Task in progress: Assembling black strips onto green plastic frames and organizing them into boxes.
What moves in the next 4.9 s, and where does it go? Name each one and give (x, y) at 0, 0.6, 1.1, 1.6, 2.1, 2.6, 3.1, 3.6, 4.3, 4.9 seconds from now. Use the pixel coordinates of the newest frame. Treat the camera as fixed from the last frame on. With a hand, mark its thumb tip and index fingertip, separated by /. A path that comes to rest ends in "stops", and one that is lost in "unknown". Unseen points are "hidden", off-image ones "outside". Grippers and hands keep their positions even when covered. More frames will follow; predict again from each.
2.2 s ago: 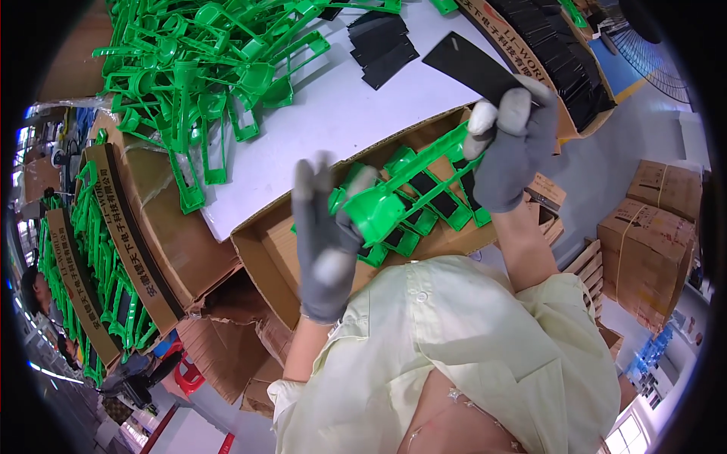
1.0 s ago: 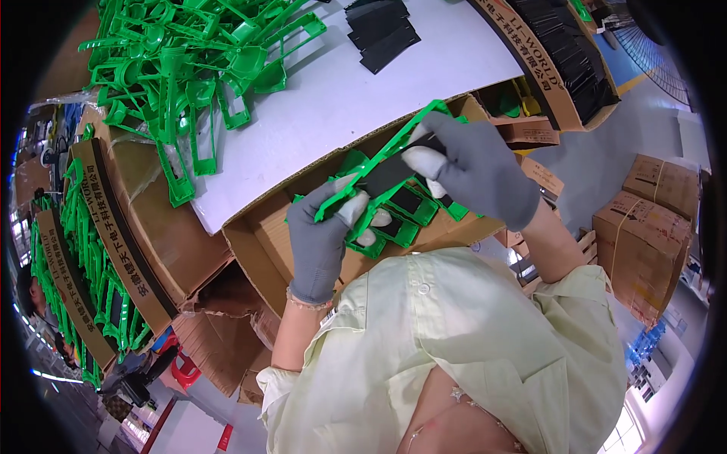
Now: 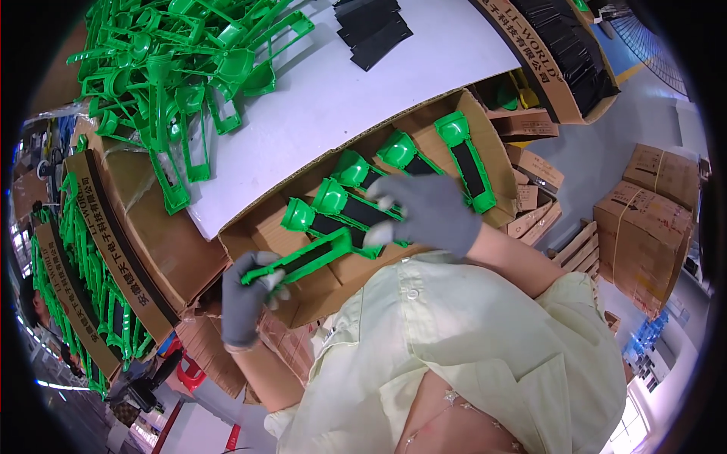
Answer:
green plastic frame: (298, 259) (355, 209) (351, 202) stops
black strip: (307, 258) (361, 216) (352, 206) stops
green plastic frame: hidden hidden (225, 48) (169, 120) (313, 164) (344, 174) (351, 213) (302, 256) (308, 224) (308, 224)
black strip: (382, 47) (382, 47) (377, 49) (386, 53) (357, 156) (365, 172) (363, 212) (311, 257) (326, 234) (326, 234)
green plastic frame: hidden hidden hidden (276, 46) (276, 46) (276, 46) (276, 46) (276, 46) (257, 50) (340, 145)
black strip: hidden hidden hidden hidden (388, 44) (388, 44) (388, 44) (387, 44) (400, 43) (352, 139)
left hand: (285, 270)/(282, 259) (347, 199)/(318, 184) (243, 77)/(222, 96) (182, 182)/(185, 169) (299, 197)/(301, 176) (330, 201)/(334, 179) (332, 230)/(334, 213) (287, 256)/(280, 252) (230, 79)/(212, 73) (304, 177)/(305, 153)
right hand: (372, 229)/(386, 203) (422, 184)/(433, 171) (395, 43)/(385, 28) (399, 72)/(381, 48) (391, 130)/(387, 115) (382, 157)/(387, 140) (389, 208)/(395, 181) (410, 51)/(406, 35) (418, 53)/(426, 46) (377, 125)/(379, 116)

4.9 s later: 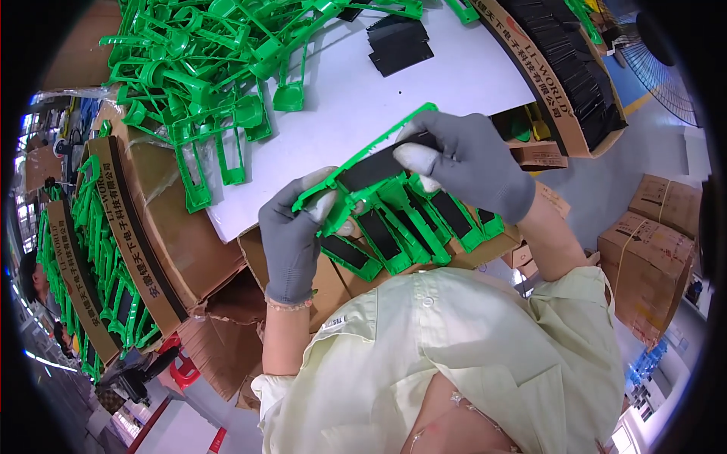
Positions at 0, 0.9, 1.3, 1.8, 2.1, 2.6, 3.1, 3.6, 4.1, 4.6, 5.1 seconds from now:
green plastic frame: (366, 168) (366, 235) (315, 274) (330, 250) (330, 250) (330, 250) (330, 250) hidden hidden hidden hidden
black strip: (384, 166) (382, 230) (325, 270) (335, 254) (335, 254) (335, 254) (335, 254) hidden hidden hidden hidden
green plastic frame: hidden hidden hidden hidden (238, 111) (352, 169) (369, 184) (365, 241) (332, 250) stops
black strip: (404, 60) (404, 60) (404, 60) (402, 62) (401, 63) (386, 165) (385, 184) (376, 239) (340, 257) stops
green plastic frame: (228, 148) (228, 148) (228, 148) (228, 148) (228, 148) (228, 148) (228, 148) (228, 148) (228, 148) (221, 126) (206, 161)
black strip: hidden hidden hidden hidden hidden (396, 63) (396, 63) (396, 63) (385, 62) (392, 67) (431, 91)
left hand: (330, 195)/(332, 172) (345, 248)/(343, 233) (297, 273)/(294, 267) (233, 126)/(240, 92) (219, 116)/(234, 85) (314, 198)/(311, 172) (355, 207)/(357, 187) (347, 252)/(346, 234) (312, 254)/(298, 247) (234, 106)/(205, 111) (185, 170)/(190, 159)
right hand: (403, 153)/(404, 144) (404, 216)/(411, 198) (414, 84)/(408, 62) (426, 69)/(436, 51) (437, 72)/(444, 62) (426, 153)/(417, 146) (411, 175)/(415, 157) (399, 237)/(410, 217) (386, 72)/(383, 51) (384, 73)/(383, 54) (424, 68)/(436, 68)

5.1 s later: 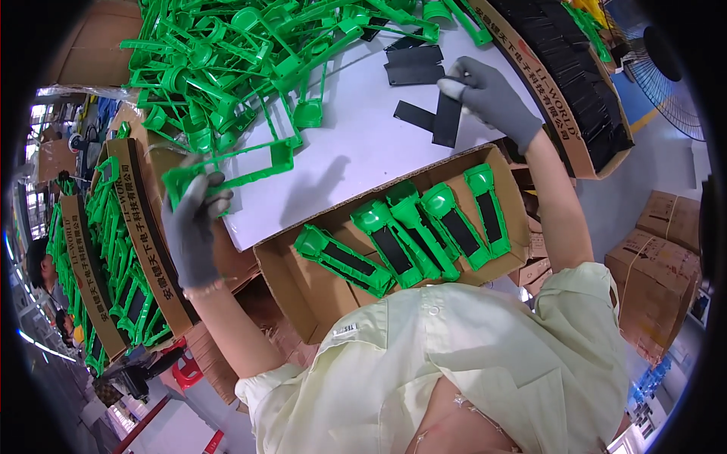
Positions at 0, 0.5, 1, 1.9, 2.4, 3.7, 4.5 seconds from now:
green plastic frame: (229, 170) (366, 212) (390, 214) (382, 257) (332, 256) stops
black strip: (448, 113) (420, 188) (403, 203) (382, 258) (355, 266) stops
green plastic frame: (209, 175) (209, 175) (209, 175) (209, 175) (209, 175) (385, 199) (414, 260)
black strip: (416, 116) (416, 116) (416, 116) (416, 116) (418, 112) (404, 196) (420, 236)
left hand: (206, 177)/(211, 165) (335, 218)/(339, 198) (365, 225)/(370, 209) (353, 267)/(353, 254) (286, 225)/(266, 215) (349, 222)/(355, 199) (376, 263)/(383, 243)
right hand: (441, 90)/(453, 90) (450, 167)/(438, 150) (429, 192)/(426, 178) (409, 252)/(422, 236) (418, 117)/(422, 97) (421, 189)/(419, 176) (447, 224)/(449, 208)

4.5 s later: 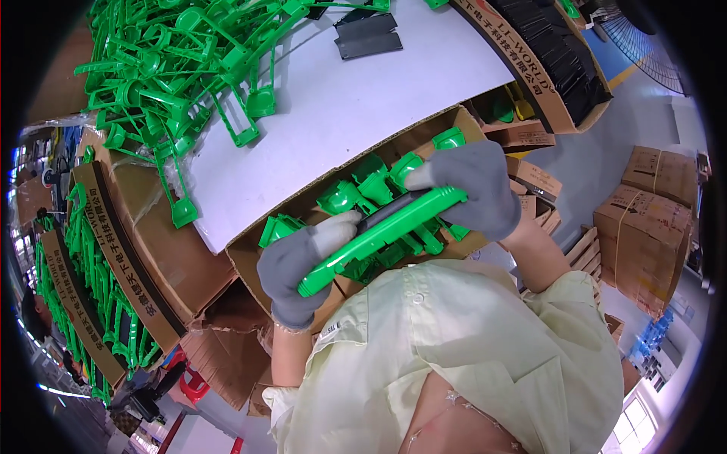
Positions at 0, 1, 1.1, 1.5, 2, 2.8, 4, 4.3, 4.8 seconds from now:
green plastic frame: (293, 230) (293, 230) (293, 230) (316, 254) (353, 224) stops
black strip: (329, 252) (329, 252) (329, 252) (327, 252) (356, 227) stops
green plastic frame: (384, 238) (279, 286) (241, 289) (287, 270) (317, 244) stops
black strip: (389, 211) (281, 275) (246, 285) (296, 271) (322, 246) stops
green plastic frame: (174, 185) (174, 185) (174, 185) (174, 185) (172, 183) (182, 188) (254, 170) (286, 179) (304, 196)
black strip: hidden hidden hidden hidden hidden (354, 50) (311, 10) (276, 188) (303, 197)
left hand: (346, 247)/(349, 225) (247, 296)/(219, 267) (215, 292)/(194, 265) (276, 243)/(253, 239) (210, 222)/(194, 220) (191, 214)/(188, 218) (239, 208)/(241, 184) (269, 201)/(278, 182) (298, 213)/(311, 199)
right hand: (417, 195)/(416, 177) (391, 266)/(368, 213) (376, 259)/(359, 209) (346, 258)/(331, 217) (405, 174)/(410, 151) (361, 68)/(350, 31) (343, 27)/(343, 10) (330, 175)/(327, 162) (348, 183)/(350, 169)

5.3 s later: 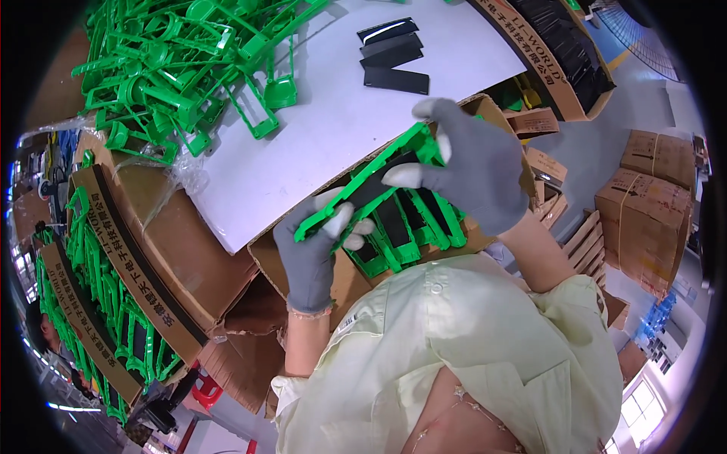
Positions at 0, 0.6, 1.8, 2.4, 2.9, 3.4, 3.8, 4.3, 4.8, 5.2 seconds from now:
green plastic frame: (366, 184) (356, 240) (328, 256) (328, 256) (328, 256) (328, 256) (328, 256) (328, 256) (328, 256) hidden
black strip: (377, 184) (367, 238) (336, 266) (336, 266) (336, 266) (336, 266) (336, 266) (336, 266) (336, 266) hidden
green plastic frame: (281, 75) (281, 75) (282, 85) (338, 172) (352, 183) (355, 238) (307, 265) (333, 248) stops
black strip: hidden hidden (414, 82) (362, 162) (372, 178) (373, 233) (317, 262) (349, 251) stops
green plastic frame: hidden hidden (299, 76) (299, 76) (299, 76) (299, 76) (299, 76) (299, 76) (297, 86) (344, 134)
black strip: (396, 81) (396, 81) (396, 81) (396, 81) (396, 81) (396, 81) (396, 81) (382, 77) (405, 77) (397, 129)
left hand: (346, 208)/(347, 190) (334, 253)/(330, 240) (276, 100)/(256, 94) (307, 202)/(311, 181) (339, 203)/(338, 181) (341, 249)/(337, 237) (293, 277)/(292, 265) (270, 182)/(257, 170) (263, 127)/(271, 104) (313, 168)/(314, 147)
right hand: (398, 171)/(417, 123) (385, 225)/(399, 207) (406, 77)/(412, 59) (379, 152)/(375, 142) (396, 151)/(402, 120) (393, 222)/(402, 205) (389, 184)/(387, 158) (388, 82)/(389, 60) (389, 70)/(385, 47) (431, 108)/(421, 92)

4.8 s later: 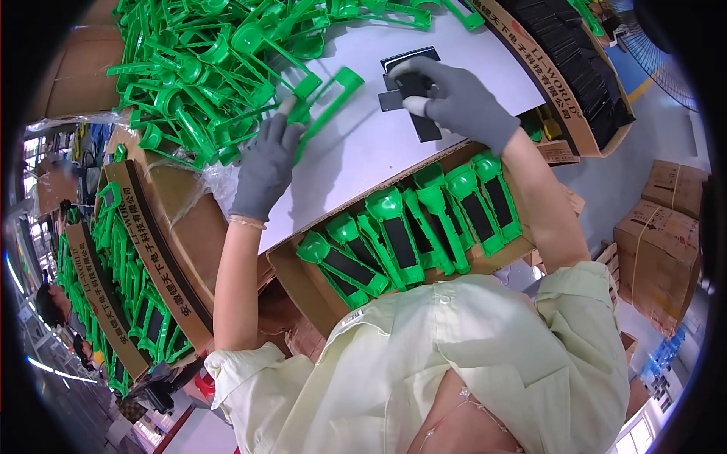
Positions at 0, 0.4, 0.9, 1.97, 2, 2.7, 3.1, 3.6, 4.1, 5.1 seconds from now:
green plastic frame: (320, 113) (356, 168) (383, 201) (337, 279) (336, 275) hidden hidden hidden hidden hidden
black strip: (421, 110) (404, 168) (398, 201) (342, 284) (342, 279) hidden hidden hidden hidden hidden
green plastic frame: hidden hidden hidden hidden hidden (229, 47) (252, 118) (378, 162) (386, 181) (337, 268)
black strip: hidden (409, 102) (409, 102) (398, 103) (397, 103) (393, 97) (419, 125) (405, 161) (402, 185) (344, 271)
left hand: (289, 146)/(297, 126) (329, 193)/(332, 172) (366, 224)/(372, 201) (301, 266)/(289, 253) (298, 261)/(286, 248) (227, 78)/(209, 38) (228, 149)/(220, 137) (348, 188)/(356, 169) (368, 206)/(373, 187) (296, 255)/(282, 241)
right hand: (407, 103)/(404, 79) (435, 149)/(429, 131) (411, 189)/(414, 171) (406, 105)/(401, 87) (405, 105)/(399, 87) (396, 103)/(392, 97) (409, 114)/(419, 105) (429, 153)/(425, 149) (417, 178)/(425, 161) (441, 90)/(447, 68)

